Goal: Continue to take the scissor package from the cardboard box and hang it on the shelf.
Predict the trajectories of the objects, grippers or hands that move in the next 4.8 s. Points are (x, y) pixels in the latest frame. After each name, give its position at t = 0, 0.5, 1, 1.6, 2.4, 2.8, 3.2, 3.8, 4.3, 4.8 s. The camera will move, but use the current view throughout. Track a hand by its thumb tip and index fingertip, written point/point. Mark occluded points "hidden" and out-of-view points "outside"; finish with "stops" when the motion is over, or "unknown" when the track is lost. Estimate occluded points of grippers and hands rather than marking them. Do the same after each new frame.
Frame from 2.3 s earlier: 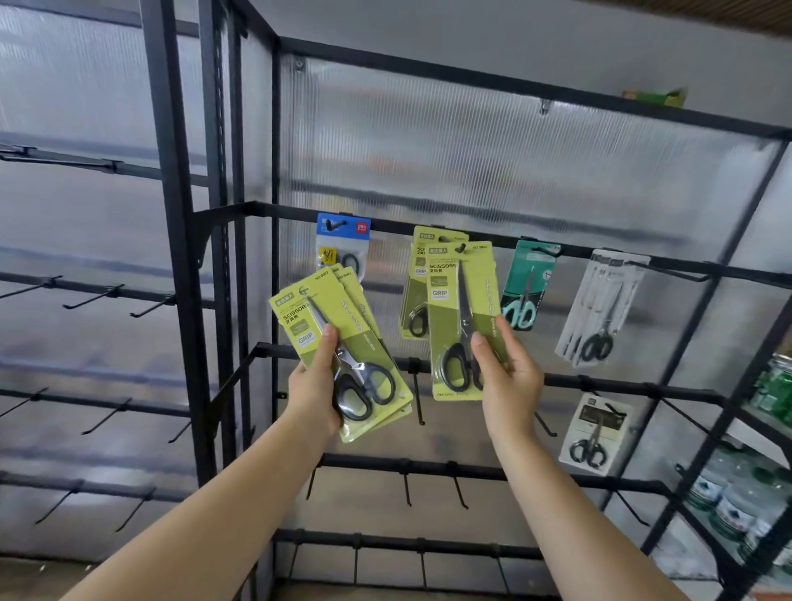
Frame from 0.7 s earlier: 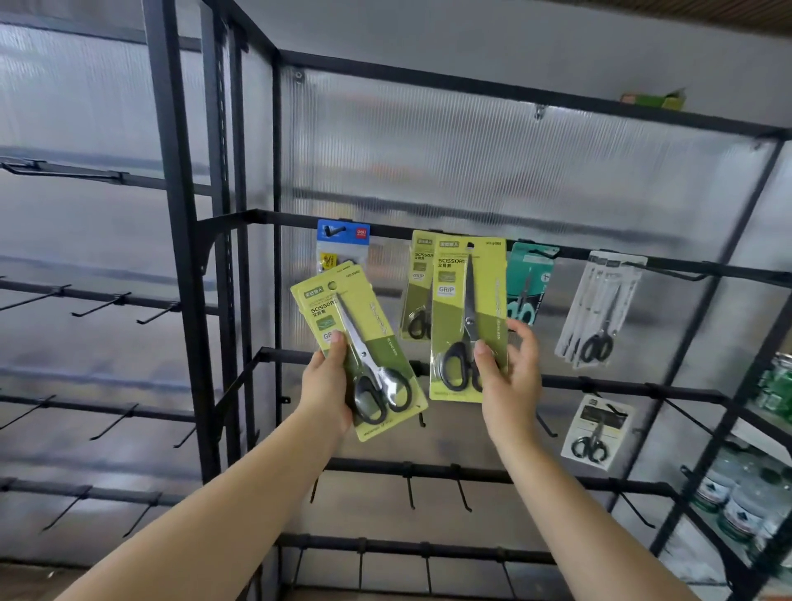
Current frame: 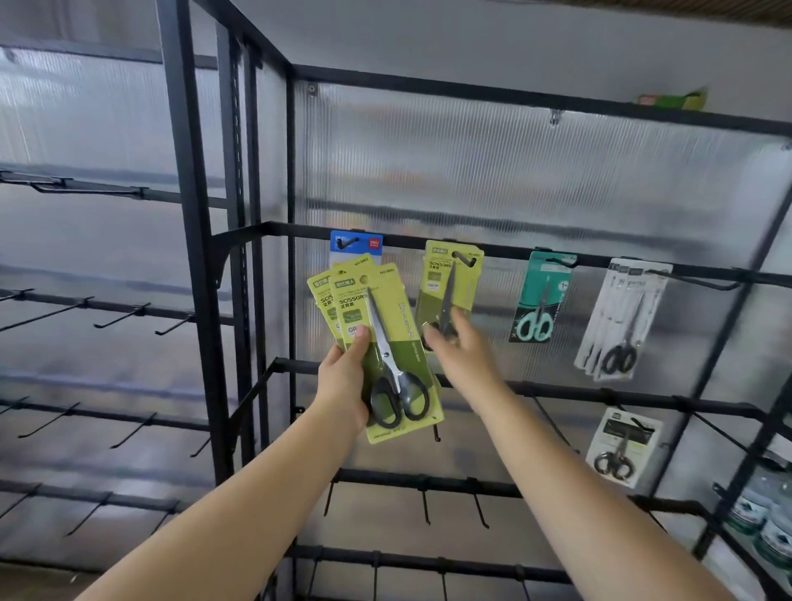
green scissor package: (386, 351) (464, 335) (461, 309) (471, 279) hidden hidden hidden hidden hidden hidden
green scissor package: hidden (385, 337) (382, 342) (423, 333) (454, 310) (449, 306) (449, 306) hidden hidden hidden
left hand: (370, 329)/(375, 335) (378, 335)/(389, 341) (371, 334)/(380, 344) (397, 336)/(402, 340) (418, 313)/(420, 316) (456, 382)/(453, 388) (496, 490)/(490, 491) outside outside outside
right hand: (419, 328)/(445, 304) (468, 357)/(498, 332) (460, 318)/(491, 286) (441, 356)/(466, 299) (474, 320)/(471, 305) (484, 394)/(485, 390) (534, 526)/(531, 526) outside outside outside

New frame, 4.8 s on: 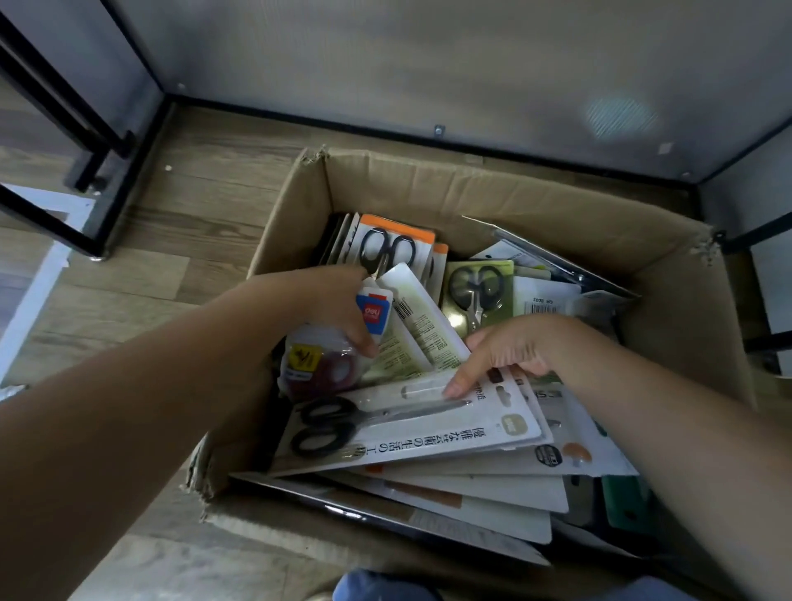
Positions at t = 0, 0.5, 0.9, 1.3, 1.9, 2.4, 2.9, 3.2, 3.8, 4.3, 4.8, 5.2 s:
bunch of blue and pale green scissor packages: (371, 332) (384, 315) (385, 310) (378, 309) (378, 318) (377, 318) (376, 319) (378, 317) (376, 308) (357, 196) hidden hidden
white scissor package with Japanese text: (406, 419) (441, 424) (432, 434) (424, 431) (441, 486) (458, 492) (453, 491) (449, 490) (486, 471) outside hidden hidden
left hand: (378, 357)/(372, 319) (375, 327)/(372, 297) (377, 317)/(382, 285) (374, 321)/(373, 290) (374, 327)/(374, 293) (379, 326)/(377, 294) (378, 326)/(377, 293) (379, 327)/(377, 294) (375, 319)/(372, 287) (372, 178)/(338, 136) unknown
right hand: (455, 407)/(444, 394) (518, 417)/(482, 387) (494, 423)/(507, 402) (423, 424)/(422, 381) (436, 469)/(444, 414) (446, 468)/(463, 411) (433, 481)/(453, 431) (435, 482)/(434, 419) (484, 469)/(442, 411) (776, 356)/(609, 243) unknown

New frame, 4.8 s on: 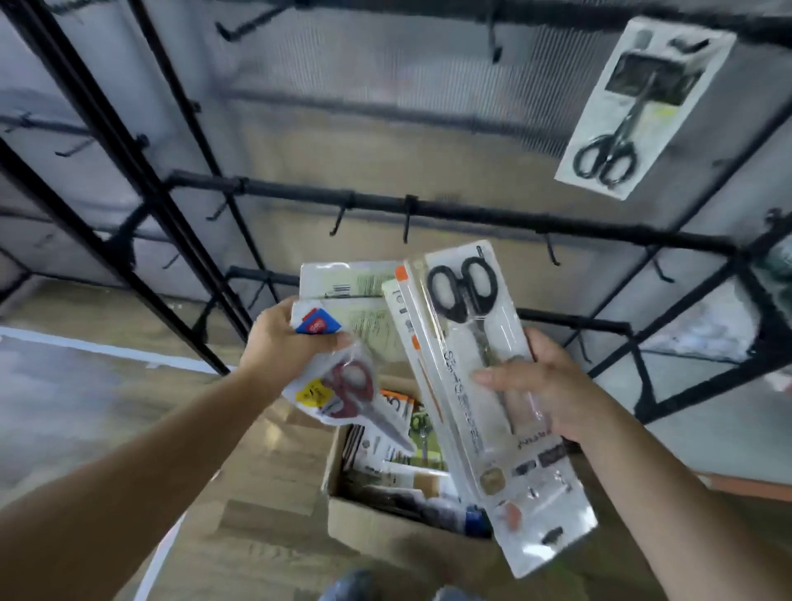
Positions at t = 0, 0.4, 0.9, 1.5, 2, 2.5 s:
bunch of blue and pale green scissor packages: (349, 347) (276, 165) outside outside hidden outside
white scissor package with Japanese text: (489, 368) (664, 215) outside outside hidden outside
left hand: (346, 339)/(326, 322) (256, 161)/(190, 85) outside outside unknown
right hand: (472, 392)/(471, 338) (644, 236)/(580, 173) outside outside unknown

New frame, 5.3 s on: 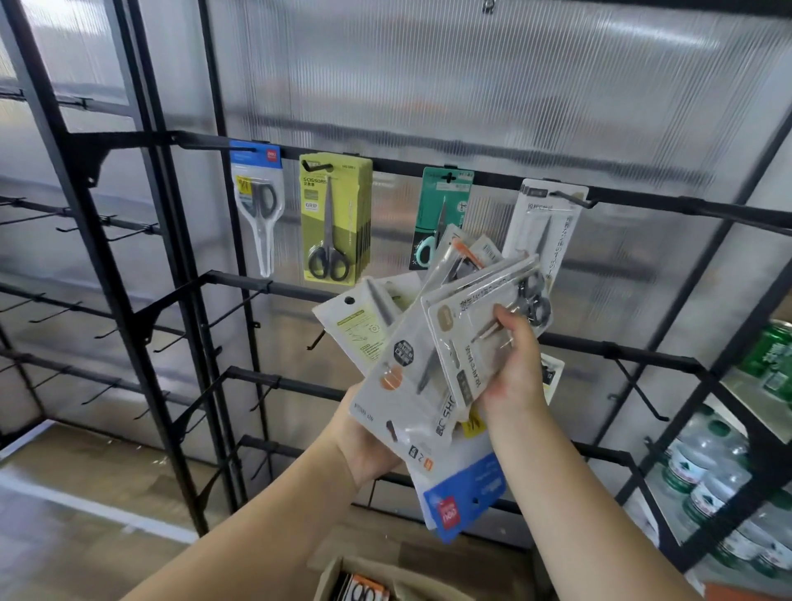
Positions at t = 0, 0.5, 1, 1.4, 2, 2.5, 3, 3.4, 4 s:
bunch of blue and pale green scissor packages: (415, 415) (396, 417) (335, 421) (344, 405) (356, 385) (369, 373) (371, 447) (368, 441) (382, 445)
white scissor package with Japanese text: (485, 332) (482, 331) (432, 311) (404, 358) (400, 352) (448, 343) (429, 361) (424, 367) (436, 359)
left hand: (419, 379)/(424, 392) (403, 380)/(410, 392) (375, 400)/(370, 393) unknown
right hand: (486, 309)/(470, 295) (477, 308)/(475, 304) (444, 348)/(419, 317) (421, 365)/(387, 328) (416, 345)/(459, 256) (437, 295)/(411, 319) (421, 322)/(416, 320) (417, 326)/(415, 338) (427, 310)/(422, 320)

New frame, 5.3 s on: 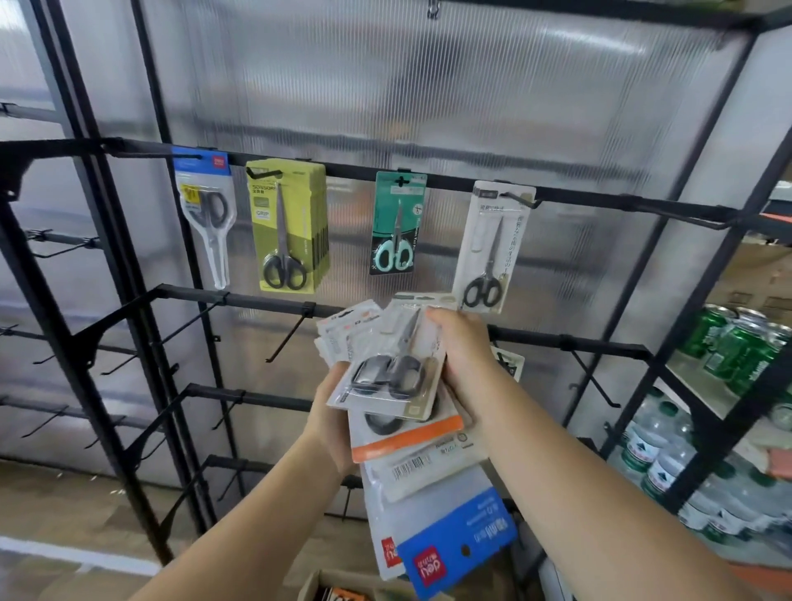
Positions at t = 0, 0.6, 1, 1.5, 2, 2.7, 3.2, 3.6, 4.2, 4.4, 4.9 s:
bunch of blue and pale green scissor packages: (421, 496) (418, 442) (389, 416) (388, 423) (399, 414) (393, 424) (481, 415) (532, 396) (538, 385) (536, 382) (519, 382)
white scissor package with Japanese text: (398, 356) (425, 324) (504, 298) (536, 295) (500, 243) stops
white and orange scissor package: hidden hidden (372, 338) (373, 344) (381, 333) (437, 318) (589, 329) (744, 308) (741, 315) (726, 321) (650, 273)
white and orange scissor package: hidden hidden hidden hidden hidden (338, 323) (436, 320) (499, 306) (508, 300) (508, 299) (493, 297)
white scissor package with red logo: hidden hidden hidden hidden hidden hidden (491, 396) (555, 377) (559, 368) (556, 365) (541, 359)
left hand: (363, 356)/(394, 372) (364, 346)/(390, 338) (341, 331)/(360, 328) (348, 332)/(363, 330) (357, 327)/(376, 323) (362, 344)/(375, 346) (451, 335)/(459, 340) (510, 320)/(514, 325) (518, 314)/(517, 319) (515, 314)/(515, 318) (497, 309)/(499, 313)
right hand: (423, 317)/(426, 315) (462, 292)/(461, 288) (536, 253)/(533, 234) (555, 240)/(563, 218) (477, 265)/(496, 251) (429, 330)/(433, 324) (582, 342)/(580, 333) (742, 323)/(730, 316) (746, 337)/(731, 329) (736, 342)/(712, 332) (644, 275)/(664, 263)

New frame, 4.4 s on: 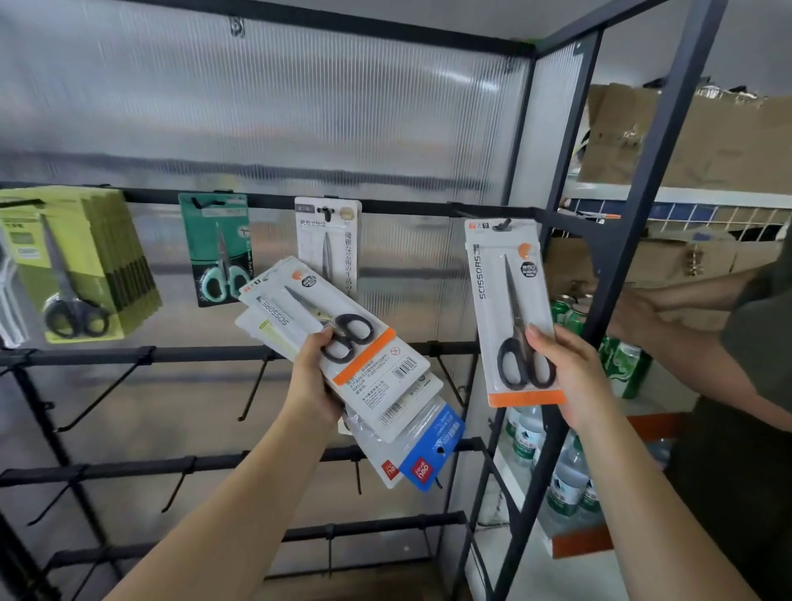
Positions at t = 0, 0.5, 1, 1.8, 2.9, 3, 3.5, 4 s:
bunch of blue and pale green scissor packages: (369, 399) (352, 402) (338, 451) (330, 417) (348, 389) (345, 387) (335, 395) (310, 407)
white and orange scissor package: (514, 312) (471, 273) (438, 269) (438, 269) (438, 269) (438, 269) hidden hidden
white and orange scissor package: (319, 317) (303, 318) (292, 341) (458, 290) (495, 285) (483, 276) (450, 274) (450, 274)
white scissor package with red logo: (387, 378) (372, 374) (353, 419) (328, 370) (348, 349) (344, 347) (336, 356) (373, 355)
left hand: (338, 331)/(345, 335) (319, 328)/(328, 332) (280, 349)/(319, 351) (314, 359)/(310, 350) (340, 337)/(338, 333) (337, 334)/(334, 331) (324, 342)/(325, 341) (279, 338)/(309, 347)
right hand: (525, 331)/(517, 323) (467, 276)/(487, 262) (345, 370)/(346, 376) (505, 353)/(493, 347) (528, 344)/(526, 338) (517, 328)/(514, 322) (394, 329)/(389, 334) (367, 394)/(371, 383)

